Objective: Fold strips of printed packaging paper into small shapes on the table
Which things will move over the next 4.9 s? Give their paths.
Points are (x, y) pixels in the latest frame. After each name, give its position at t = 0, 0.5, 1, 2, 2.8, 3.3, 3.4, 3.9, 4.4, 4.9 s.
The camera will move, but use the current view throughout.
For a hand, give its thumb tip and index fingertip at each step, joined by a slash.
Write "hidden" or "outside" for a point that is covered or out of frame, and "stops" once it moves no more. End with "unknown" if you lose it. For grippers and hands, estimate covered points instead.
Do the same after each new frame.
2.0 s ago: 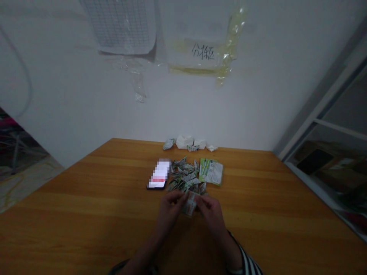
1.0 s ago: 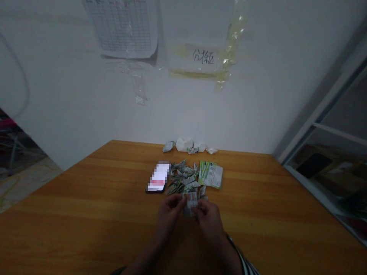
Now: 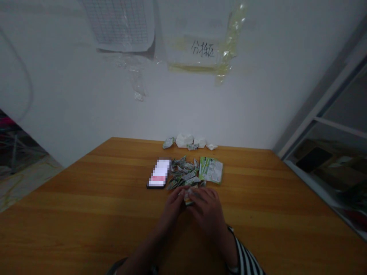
folded printed packaging paper: (189, 196) (191, 199) (195, 194) (198, 198) (197, 197) (196, 198) (196, 199) (197, 195) (196, 195) (191, 202)
left hand: (187, 190)/(189, 188) (190, 192)/(193, 192) (195, 199)/(195, 189) (193, 197)/(198, 188) (192, 193)/(194, 182) (192, 194)/(197, 190) (193, 195)/(197, 191) (192, 193)/(193, 184) (190, 190)/(191, 181) (189, 189)/(195, 191)
right hand: (189, 206)/(186, 195) (192, 202)/(188, 195) (195, 199)/(193, 199) (197, 198)/(198, 201) (198, 194)/(197, 198) (197, 194)/(198, 200) (197, 194)/(198, 200) (194, 195)/(203, 187) (196, 196)/(200, 183) (199, 204)/(187, 201)

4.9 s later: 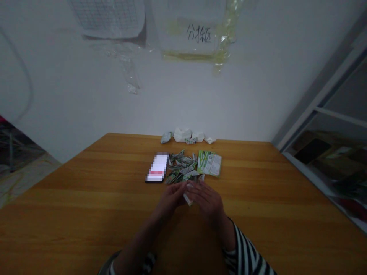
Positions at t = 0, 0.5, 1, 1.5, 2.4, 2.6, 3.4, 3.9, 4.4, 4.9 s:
left hand: (186, 183)/(193, 185) (192, 191)/(188, 188) (189, 186)/(189, 187) (187, 183)/(188, 189) (184, 184)/(187, 189) (187, 186)/(192, 187) (185, 183)/(189, 188) (184, 182)/(191, 182) (188, 185)/(195, 185) (188, 184)/(195, 185)
right hand: (197, 197)/(185, 195) (191, 192)/(190, 195) (197, 197)/(187, 185) (195, 197)/(184, 186) (199, 197)/(184, 187) (200, 196)/(187, 184) (199, 197)/(184, 188) (202, 185)/(195, 181) (195, 191)/(190, 200) (193, 193)/(189, 200)

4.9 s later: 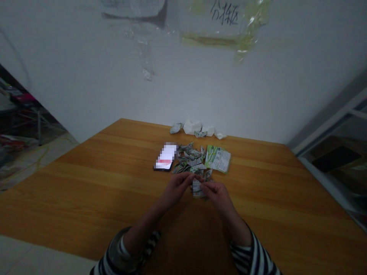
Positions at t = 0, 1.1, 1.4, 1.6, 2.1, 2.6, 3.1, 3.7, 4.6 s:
folded printed packaging paper: (198, 187) (196, 178) (197, 184) (202, 183) (202, 180) (202, 181) (198, 185) (198, 187) (197, 182)
left hand: (197, 176)/(202, 178) (196, 176)/(193, 167) (196, 176)/(195, 170) (202, 187)/(202, 182) (199, 179)/(195, 184) (201, 183)/(198, 178) (200, 182)/(199, 188) (196, 183)/(198, 180) (194, 173)/(195, 172)
right hand: (200, 185)/(196, 191) (208, 181)/(204, 175) (205, 188)/(196, 183) (205, 182)/(201, 184) (206, 178)/(204, 182) (206, 179)/(205, 183) (202, 182)/(201, 186) (205, 187)/(203, 185) (202, 181)/(202, 183)

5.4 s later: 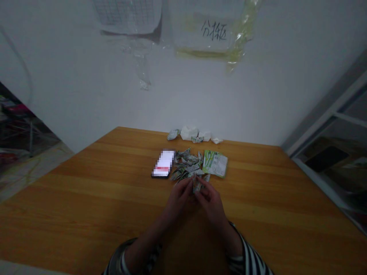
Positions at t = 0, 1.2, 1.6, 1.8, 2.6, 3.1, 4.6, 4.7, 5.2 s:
left hand: (193, 183)/(198, 179) (195, 185)/(199, 181) (198, 195)/(199, 180) (199, 193)/(198, 179) (192, 182)/(195, 179) (198, 191)/(196, 179) (198, 191)/(198, 180) (197, 190)/(197, 181) (195, 191)/(199, 189)
right hand: (195, 192)/(195, 178) (201, 190)/(199, 178) (203, 196)/(201, 178) (203, 196)/(201, 177) (206, 184)/(202, 181) (201, 193)/(200, 182) (204, 190)/(203, 183) (204, 190)/(203, 183) (204, 187)/(202, 189)

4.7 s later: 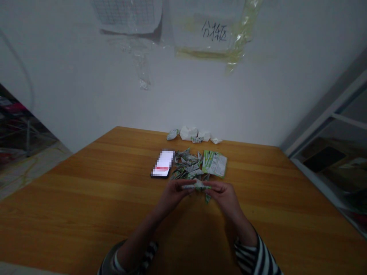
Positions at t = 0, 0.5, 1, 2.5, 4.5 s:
folded printed packaging paper: (198, 186) (199, 189) (202, 195) (192, 191) (196, 187)
left hand: (197, 191)/(197, 182) (195, 191)/(199, 189) (200, 192)/(200, 202) (186, 195)/(196, 180) unknown
right hand: (204, 190)/(202, 184) (204, 188)/(202, 189) (206, 184)/(203, 185) (199, 194)/(192, 189) (194, 195)/(196, 181)

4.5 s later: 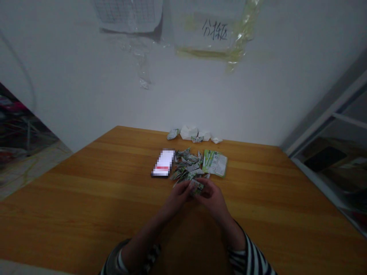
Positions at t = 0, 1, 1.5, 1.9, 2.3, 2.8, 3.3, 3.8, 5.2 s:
folded printed packaging paper: (196, 186) (195, 189) (194, 187) (196, 187) (200, 190) (202, 190) (198, 191) (199, 194) (199, 188)
right hand: (194, 194)/(196, 181) (200, 187)/(200, 190) (203, 191)/(200, 191) (201, 187)/(202, 181) (200, 186)/(200, 183) (200, 188)/(203, 185) (200, 187)/(203, 183) (203, 184)/(203, 193) (203, 189)/(204, 189)

